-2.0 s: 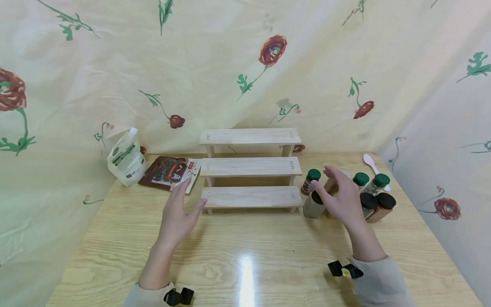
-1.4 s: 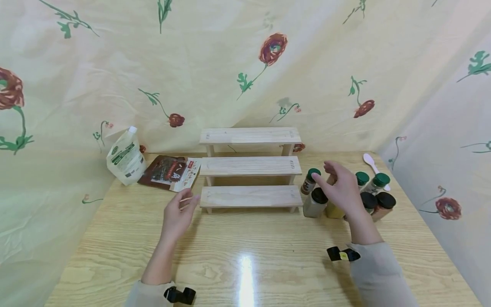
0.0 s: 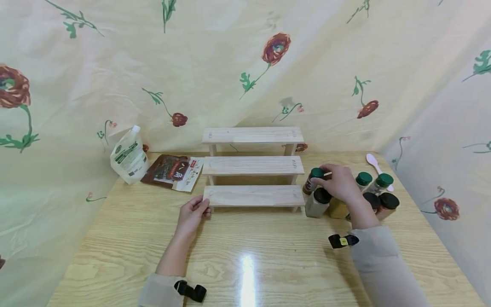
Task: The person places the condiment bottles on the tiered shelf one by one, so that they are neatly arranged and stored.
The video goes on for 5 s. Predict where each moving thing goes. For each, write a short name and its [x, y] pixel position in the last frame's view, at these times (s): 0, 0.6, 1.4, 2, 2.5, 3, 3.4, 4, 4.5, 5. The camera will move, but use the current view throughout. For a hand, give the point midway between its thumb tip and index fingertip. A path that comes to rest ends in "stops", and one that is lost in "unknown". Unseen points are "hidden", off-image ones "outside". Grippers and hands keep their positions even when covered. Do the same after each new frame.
green-capped bottle of reddish spice: [313, 181] [317, 162] [296, 137] [268, 129] [254, 125] [238, 122] [229, 121] stops
right hand: [321, 174] [328, 155] [304, 128] [274, 119] [260, 114] [242, 111] [234, 109] [245, 116] [264, 127] [290, 137]

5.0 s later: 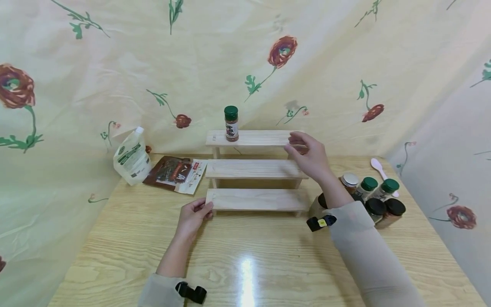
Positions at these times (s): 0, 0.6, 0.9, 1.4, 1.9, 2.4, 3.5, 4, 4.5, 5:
silver-capped square jar of brown spice: [347, 183] [347, 183] [347, 183] [347, 183] [347, 183] [346, 187] [343, 168] [336, 154] [319, 142] [300, 134]
right hand: [295, 140] [323, 152] [333, 157] [348, 164] [354, 175] [352, 184] [353, 158] [346, 142] [329, 129] [312, 121]

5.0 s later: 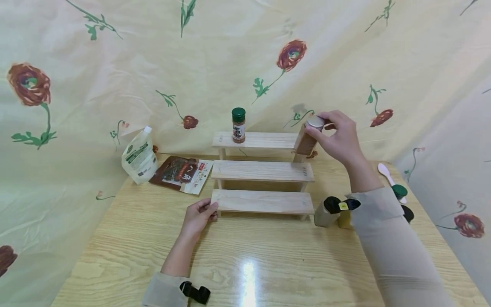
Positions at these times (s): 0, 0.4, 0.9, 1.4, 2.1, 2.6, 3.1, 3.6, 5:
silver-capped square jar of brown spice: [308, 136] [296, 131] [278, 126] [269, 126] stops
right hand: [319, 124] [305, 119] [285, 114] [274, 113] [280, 113] [300, 129] [325, 145] [346, 156] [377, 181]

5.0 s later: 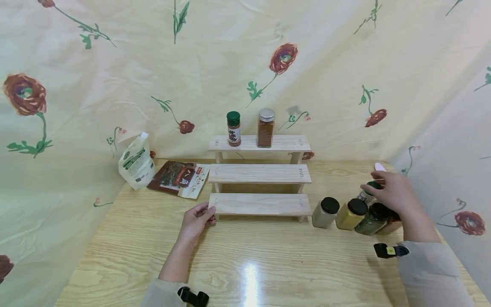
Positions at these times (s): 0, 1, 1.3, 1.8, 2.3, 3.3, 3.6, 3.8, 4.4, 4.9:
green-capped bottle of white seasoning: [367, 192] [363, 187] [363, 179] [356, 164] [345, 147] [314, 130] [303, 129] [300, 129] stops
right hand: [373, 180] [371, 181] [374, 172] [367, 155] [357, 136] [325, 117] [314, 116] [310, 116] [308, 116] [317, 120]

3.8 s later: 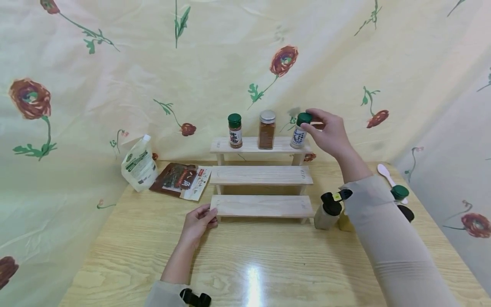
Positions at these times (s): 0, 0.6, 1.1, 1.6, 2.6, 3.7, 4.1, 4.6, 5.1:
right hand: [311, 118] [309, 118] [318, 122] [341, 139] [368, 168] [409, 182] [409, 197] [402, 195] [408, 184]

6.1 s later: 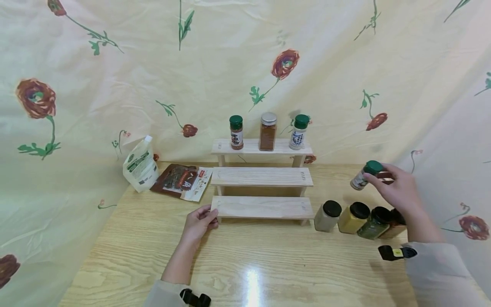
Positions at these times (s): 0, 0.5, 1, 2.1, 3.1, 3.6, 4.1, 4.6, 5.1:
green-capped bottle of grey-beige spice: [366, 175] [349, 173] [337, 169] [291, 166] [255, 164] [238, 162] [236, 164] stops
right hand: [376, 171] [359, 169] [346, 166] [298, 162] [260, 158] [243, 157] [240, 160] [247, 168] [271, 173]

